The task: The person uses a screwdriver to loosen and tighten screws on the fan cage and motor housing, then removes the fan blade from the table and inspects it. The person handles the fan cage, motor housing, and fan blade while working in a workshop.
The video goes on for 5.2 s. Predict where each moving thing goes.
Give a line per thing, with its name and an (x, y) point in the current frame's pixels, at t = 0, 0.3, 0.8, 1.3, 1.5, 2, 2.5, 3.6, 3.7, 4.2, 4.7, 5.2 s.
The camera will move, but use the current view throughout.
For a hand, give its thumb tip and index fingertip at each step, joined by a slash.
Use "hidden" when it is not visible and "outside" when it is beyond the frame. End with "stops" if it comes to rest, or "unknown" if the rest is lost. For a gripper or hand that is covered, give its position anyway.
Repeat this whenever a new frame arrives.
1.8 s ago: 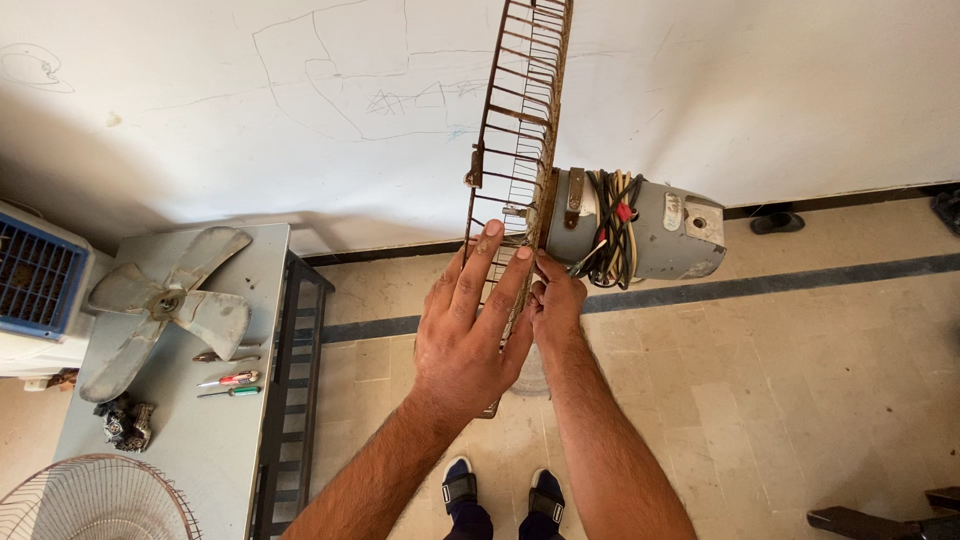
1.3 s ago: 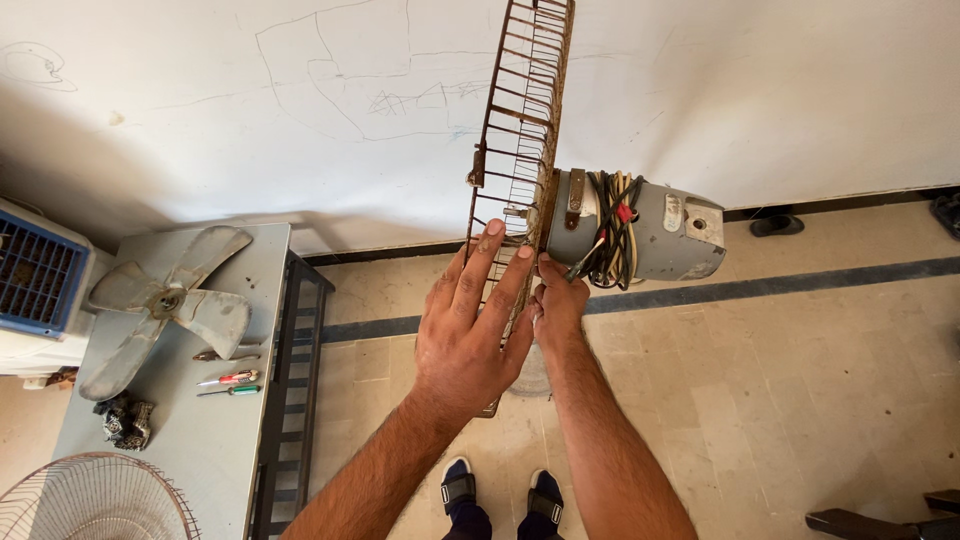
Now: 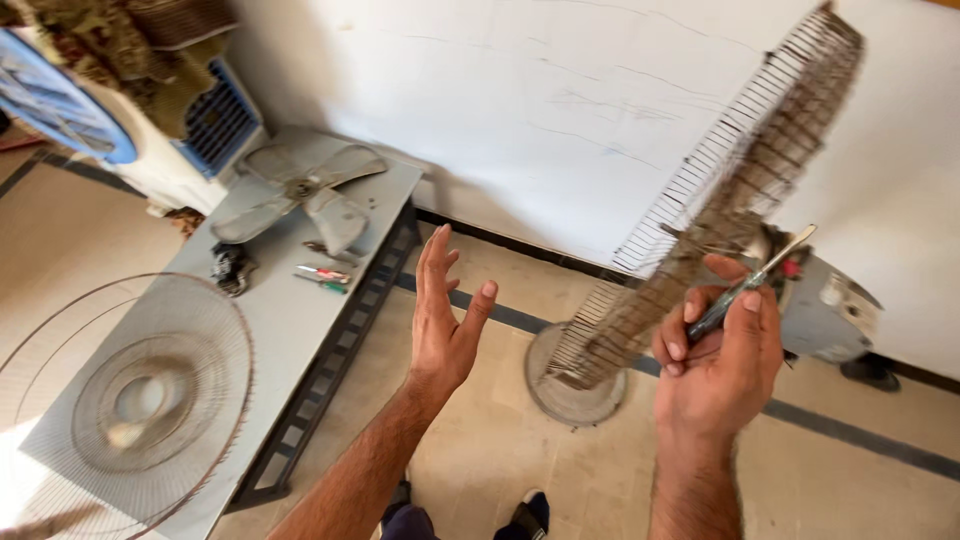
small teal tester screwdriver: (744, 287) (410, 267) (294, 282) (308, 299) stops
screwdriver with red stars-and-stripes handle: (326, 274) (326, 274) (326, 274) (326, 274) (326, 274) (327, 288) (297, 268) (634, 447) (693, 447) (684, 386) (657, 353) (649, 344)
left hand: (493, 285)/(446, 227) (266, 298)/(230, 264) (137, 296)/(128, 287) (215, 282)/(209, 280) (220, 280)/(217, 280) (223, 282)/(223, 283) (215, 273)/(214, 267) (601, 475)/(609, 442) (650, 491)/(654, 453) (652, 425)/(656, 417) (626, 384)/(629, 389) (615, 374)/(619, 377)
right hand: (756, 296)/(712, 267) (463, 275)/(435, 256) (316, 306)/(323, 296) (324, 314)/(328, 306) (326, 312)/(330, 303) (341, 300)/(343, 286) (305, 281)/(311, 272) (624, 481)/(642, 438) (673, 480)/(681, 441) (680, 407)/(671, 386) (656, 364)/(639, 359) (647, 352)/(634, 345)

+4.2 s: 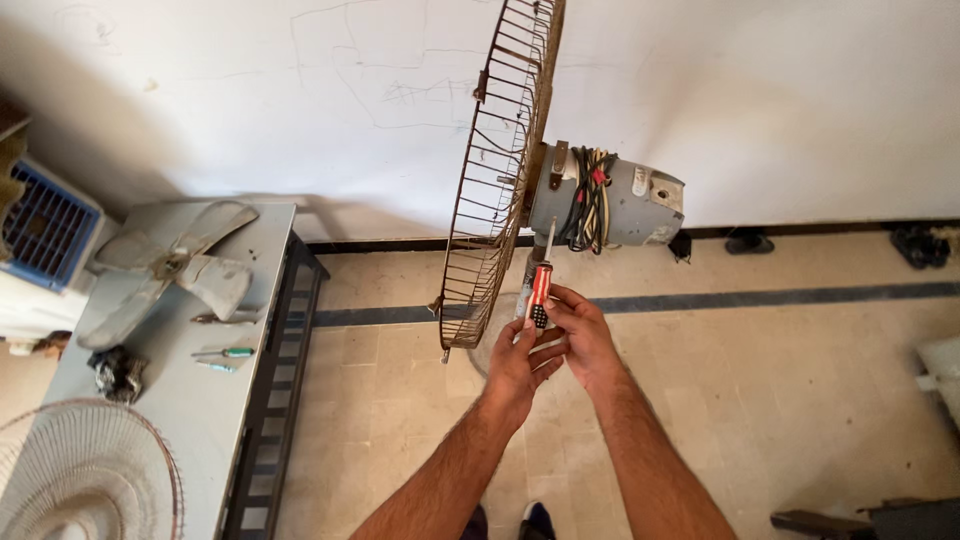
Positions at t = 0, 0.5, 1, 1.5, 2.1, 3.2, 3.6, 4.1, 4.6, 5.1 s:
screwdriver with red stars-and-stripes handle: (542, 282) (516, 256) (513, 248) (510, 244) stops
left hand: (528, 324)/(537, 319) (505, 303)/(513, 309) (497, 301)/(504, 303) (497, 297)/(505, 300) (496, 296)/(505, 299) (494, 286)/(514, 293) (506, 281)/(510, 289) (494, 284)/(503, 284) (486, 287)/(500, 288) (496, 279)/(499, 284)
right hand: (547, 301)/(539, 289) (520, 276)/(509, 279) (511, 270)/(503, 270) (509, 268)/(501, 267) (510, 266)/(501, 266) (511, 250)/(507, 265) (512, 247)/(509, 259) (509, 252)/(512, 255) stops

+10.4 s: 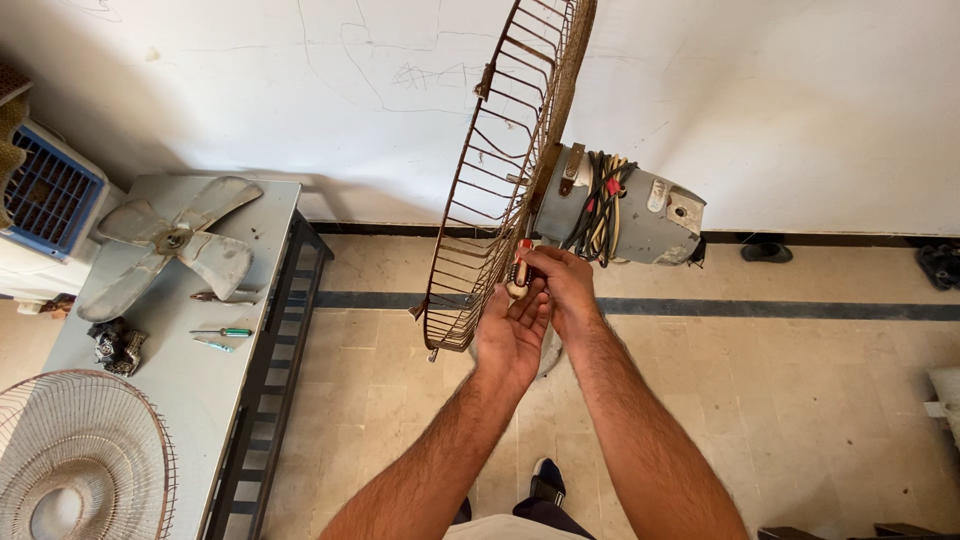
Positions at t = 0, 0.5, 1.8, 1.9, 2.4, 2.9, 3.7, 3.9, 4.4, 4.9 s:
left hand: (497, 287)/(521, 284) (497, 279)/(522, 284) (537, 299)/(519, 284) (538, 304)/(533, 282) (521, 230)/(479, 135) (516, 229)/(479, 134) stops

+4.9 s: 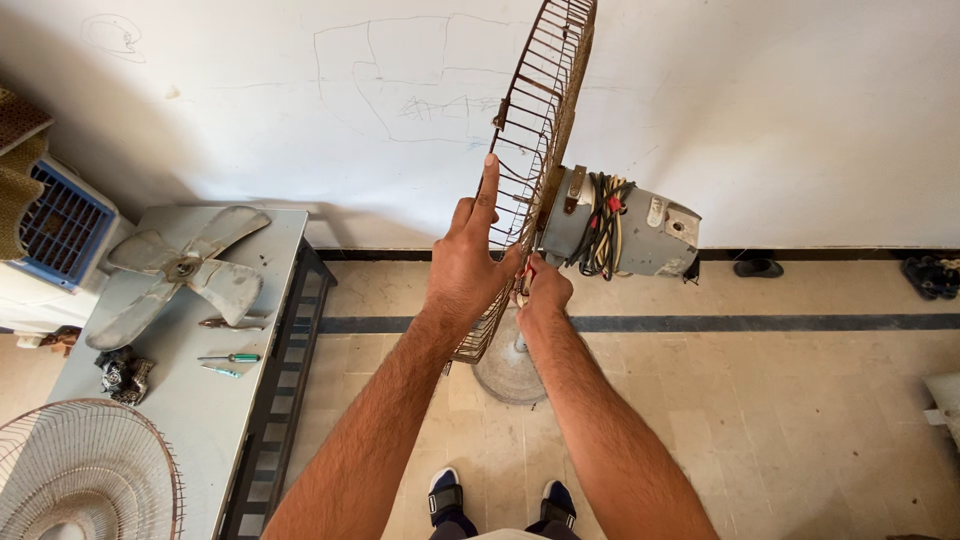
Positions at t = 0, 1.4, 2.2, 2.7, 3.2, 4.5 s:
screwdriver with red stars-and-stripes handle: (526, 274) (533, 273) (536, 270) (546, 282) (536, 280) (529, 278)

